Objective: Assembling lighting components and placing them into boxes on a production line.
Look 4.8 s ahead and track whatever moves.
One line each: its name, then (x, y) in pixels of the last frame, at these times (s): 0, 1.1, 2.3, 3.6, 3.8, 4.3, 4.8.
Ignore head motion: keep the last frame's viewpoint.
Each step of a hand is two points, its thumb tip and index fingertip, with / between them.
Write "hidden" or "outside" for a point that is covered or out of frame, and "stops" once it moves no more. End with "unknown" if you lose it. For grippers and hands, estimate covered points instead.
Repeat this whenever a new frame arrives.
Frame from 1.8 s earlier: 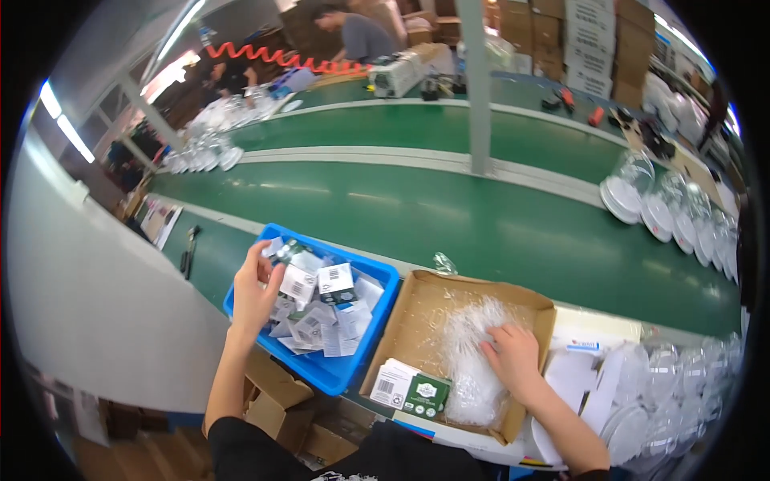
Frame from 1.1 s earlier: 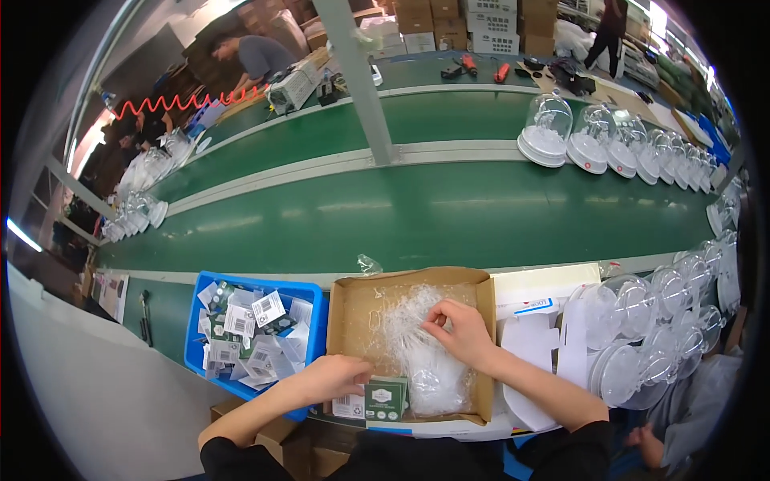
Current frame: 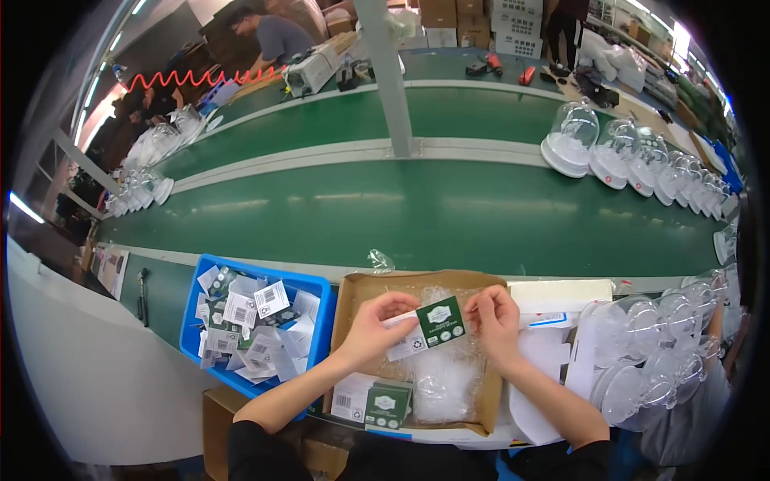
green and white folding hang tag: (425, 328) (425, 319) (417, 338) (437, 335) (435, 333) (428, 341) (428, 345)
thin clear plastic tag fastener: (474, 305) hidden hidden hidden hidden hidden (443, 330)
left hand: (412, 321)/(414, 302) (406, 328)/(403, 315) (430, 333)/(427, 321) (435, 334)/(438, 321) unknown
right hand: (477, 295)/(473, 301) (427, 359)/(422, 353) (441, 344)/(435, 343) (457, 317)/(449, 318) (455, 316)/(447, 318) (445, 324)/(439, 327) (442, 327)/(438, 332)

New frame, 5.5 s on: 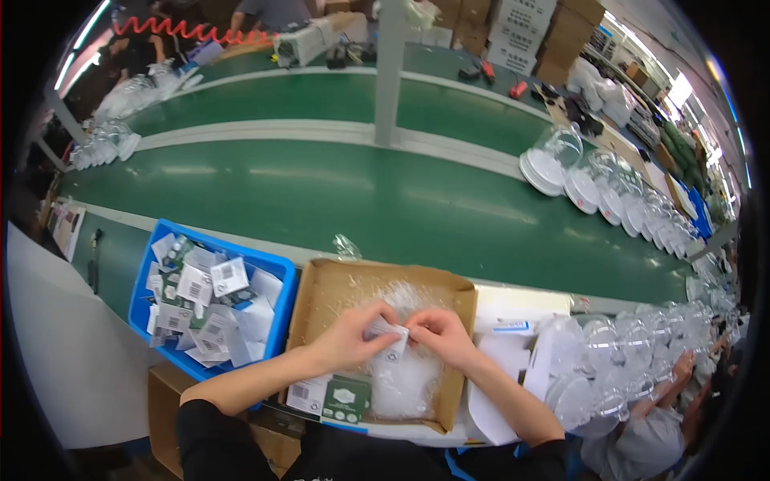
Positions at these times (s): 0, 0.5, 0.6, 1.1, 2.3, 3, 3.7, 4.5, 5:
green and white folding hang tag: (391, 340) (392, 333) (393, 327) (397, 333) (378, 342) (407, 312) (451, 284) (442, 301) (449, 297)
thin clear plastic tag fastener: (407, 331) hidden hidden hidden (405, 309) (407, 301) hidden hidden hidden
left hand: (396, 338)/(395, 329) (402, 342)/(401, 330) (402, 337)/(402, 327) (403, 344)/(404, 330) (393, 314)/(387, 314) (394, 306)/(392, 300) (433, 292)/(433, 293) (446, 280)/(456, 272) (448, 283)/(458, 279)
right hand: (410, 331)/(405, 334) (413, 325)/(403, 324) (413, 321)/(404, 318) (408, 323)/(402, 320) (427, 308)/(419, 302) (421, 308)/(415, 309) (428, 299)/(425, 288) (456, 288)/(453, 283) (466, 285)/(464, 280)

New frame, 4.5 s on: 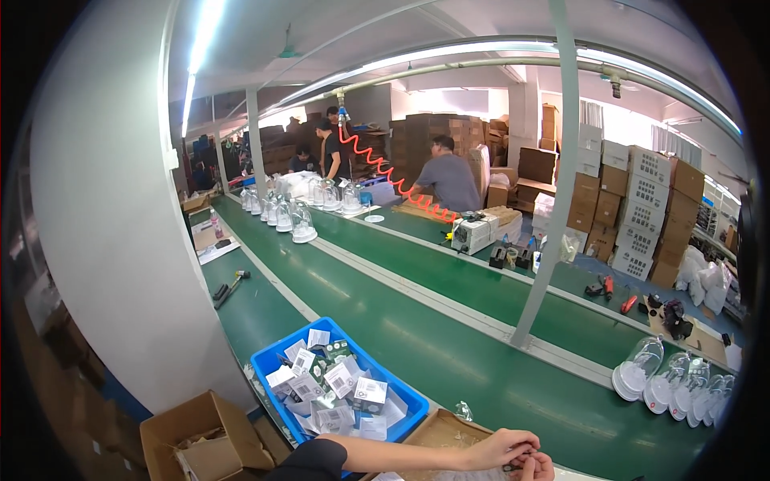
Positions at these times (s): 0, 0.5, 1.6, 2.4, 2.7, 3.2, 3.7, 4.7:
left hand: (526, 447)/(536, 442) (527, 448)/(536, 446) (526, 454)/(526, 451) (526, 453)/(525, 451) (526, 454)/(526, 451) (524, 453)/(522, 452) (523, 456)/(520, 453) (515, 449)/(516, 446)

